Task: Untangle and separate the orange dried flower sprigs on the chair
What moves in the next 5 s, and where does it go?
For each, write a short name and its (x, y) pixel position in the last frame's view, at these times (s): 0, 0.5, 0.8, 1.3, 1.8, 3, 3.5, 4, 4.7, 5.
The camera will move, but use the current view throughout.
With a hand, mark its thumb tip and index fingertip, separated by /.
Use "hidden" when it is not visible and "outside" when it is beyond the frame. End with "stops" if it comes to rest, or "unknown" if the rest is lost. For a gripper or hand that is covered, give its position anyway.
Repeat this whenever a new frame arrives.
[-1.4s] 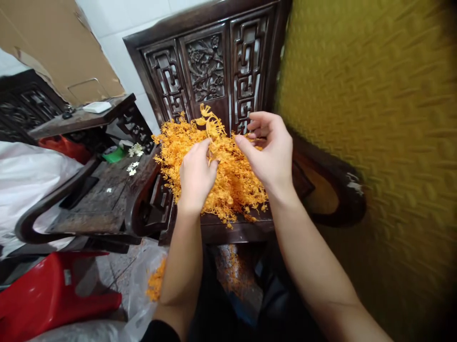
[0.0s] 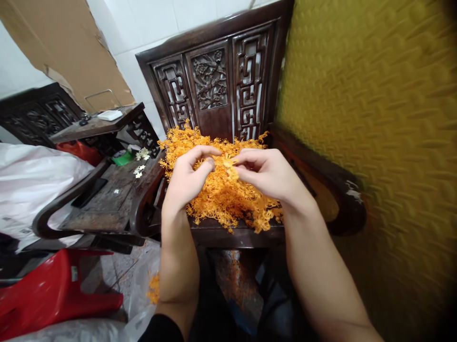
orange branching flower sprig: (243, 185) (235, 178) (242, 184) (250, 194) (258, 202) (247, 209) (265, 211) (247, 188) (237, 187) (236, 188)
small bunch of orange flower heads: hidden hidden hidden hidden hidden hidden (181, 157) (205, 150) (191, 153) (197, 153)
left hand: (213, 160)/(222, 155) (251, 183)/(242, 155) (230, 169)/(233, 168) (243, 176)/(241, 165) (236, 176)/(234, 169) (227, 169)/(224, 164) (189, 143)/(184, 142) (213, 158)/(204, 147) (194, 155)/(185, 151) (208, 161)/(193, 153)
right hand: (233, 170)/(229, 171) (234, 167)/(230, 171) (233, 171)/(232, 175) (232, 170)/(239, 184) (230, 186)/(237, 196) (220, 179)/(234, 197) (238, 170)/(246, 188) (241, 152)/(236, 165) (236, 157)/(240, 171) (234, 157)/(242, 173)

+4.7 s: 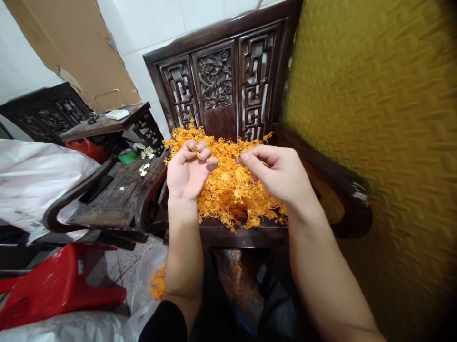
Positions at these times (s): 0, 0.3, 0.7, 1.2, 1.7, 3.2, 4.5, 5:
orange branching flower sprig: (241, 186) (241, 187) (240, 179) (247, 186) (247, 182) (263, 178) (247, 175) (255, 184)
small bunch of orange flower heads: (196, 152) (203, 152) (208, 153) (213, 154) (223, 164) (220, 173) (237, 165) (233, 162)
left hand: (200, 154)/(191, 150) (213, 160)/(199, 152) (224, 149)/(223, 159) (231, 147)/(227, 158) (245, 158)/(234, 171) (233, 170)/(229, 179) (248, 167)/(236, 179) (247, 163)/(247, 170)
right hand: (241, 156)/(245, 171) (239, 157)/(247, 173) (241, 153)/(250, 161) (231, 172)/(233, 162) (236, 177)/(239, 179) (270, 134)/(272, 140) (250, 140)/(243, 156) (280, 123)/(258, 143)

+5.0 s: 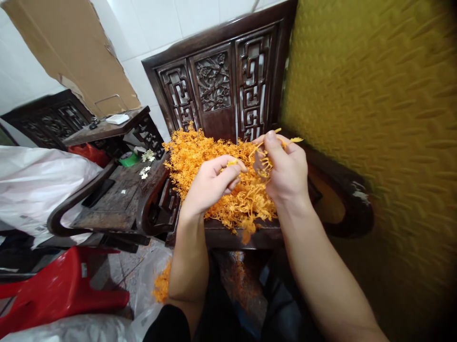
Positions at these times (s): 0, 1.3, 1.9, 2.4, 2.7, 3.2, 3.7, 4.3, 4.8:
orange branching flower sprig: (253, 185) (241, 191) (251, 190) (258, 182) (257, 177) (258, 173) (246, 170) (235, 163) (250, 157)
small bunch of orange flower heads: (231, 164) (231, 171) (209, 162) (221, 164) (222, 170) (245, 178) (231, 162) (216, 163) (213, 163)
left hand: (244, 165)/(245, 172) (245, 174)/(240, 181) (212, 162)/(201, 164) (228, 161)/(229, 165) (228, 144)/(229, 169) (268, 183)/(260, 184) (244, 166)/(237, 173) (235, 157)/(229, 168) (232, 154)/(225, 169)
right hand: (275, 126)/(256, 145) (246, 138)/(240, 136) (270, 127)/(249, 139) (302, 115)/(252, 135) (292, 123)/(248, 139) (299, 121)/(252, 136) (244, 157)/(244, 144) (235, 165)/(238, 160) (247, 144)/(249, 148)

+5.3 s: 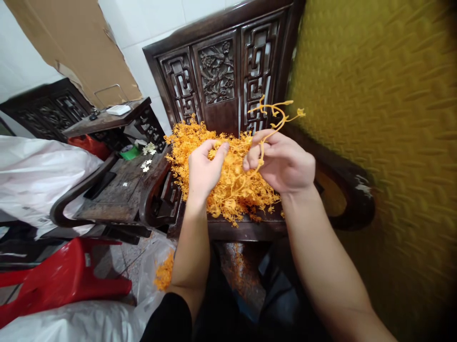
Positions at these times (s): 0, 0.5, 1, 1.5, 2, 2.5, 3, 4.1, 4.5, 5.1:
orange branching flower sprig: (257, 166) (267, 180) (251, 159) (256, 162) (268, 165) (255, 193) (257, 183) (259, 195) (276, 173) (257, 182)
small bunch of orange flower heads: (214, 151) (205, 150) (216, 151) (213, 153) (183, 150) (219, 173) (208, 160) (204, 162) (182, 151) (210, 156)
left hand: (228, 143)/(225, 152) (220, 142)/(217, 149) (234, 146)/(230, 146) (235, 142)/(229, 152) (194, 136)/(191, 142) (250, 181)/(239, 159) (232, 150)/(223, 162) (230, 152)/(213, 165) (194, 140)/(182, 156) (234, 150)/(226, 154)
right hand: (263, 142)/(254, 141) (246, 154)/(240, 151) (237, 148)/(257, 152) (235, 151)/(234, 153) (252, 149)/(250, 152) (232, 188)/(250, 190) (234, 165)/(237, 159) (242, 167)/(240, 176) (271, 148)/(269, 151) (237, 168)/(232, 164)

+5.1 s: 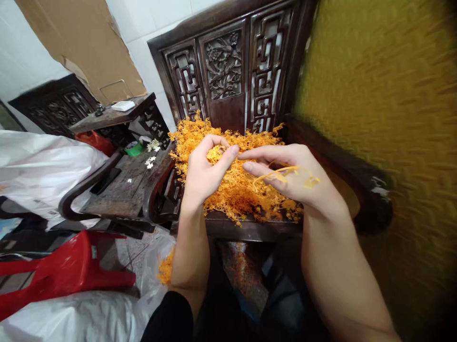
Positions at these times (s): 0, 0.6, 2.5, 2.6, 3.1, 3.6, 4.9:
orange branching flower sprig: (264, 182) (257, 188) (266, 155) (263, 155) (248, 156) (247, 199) (259, 170)
small bunch of orange flower heads: (215, 154) (223, 159) (218, 152) (217, 152) (212, 152) (207, 151) (202, 158)
left hand: (241, 148)/(232, 152) (251, 152)/(236, 156) (243, 147)/(242, 146) (243, 142)/(237, 145) (236, 140)/(230, 146) (230, 137)/(225, 145) (230, 140)/(231, 148)
right hand: (243, 167)/(238, 163) (243, 179)/(249, 185) (253, 145)/(253, 151) (249, 149)/(250, 154) (235, 163)/(237, 141) (341, 263)/(251, 167) (246, 162)/(257, 150)

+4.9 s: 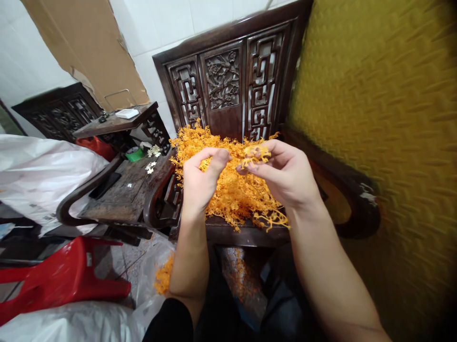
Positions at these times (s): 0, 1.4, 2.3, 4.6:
orange branching flower sprig: (257, 176) (255, 177) (254, 187) (287, 192)
small bunch of orange flower heads: (205, 164) (225, 163) (215, 159) hidden
left hand: (231, 149)/(231, 156) (227, 139)/(233, 163) (238, 145)/(239, 146) (231, 233)/(225, 204)
right hand: (245, 169)/(255, 158) (254, 150)/(261, 147) (239, 154)/(241, 157) (302, 146)/(325, 129)

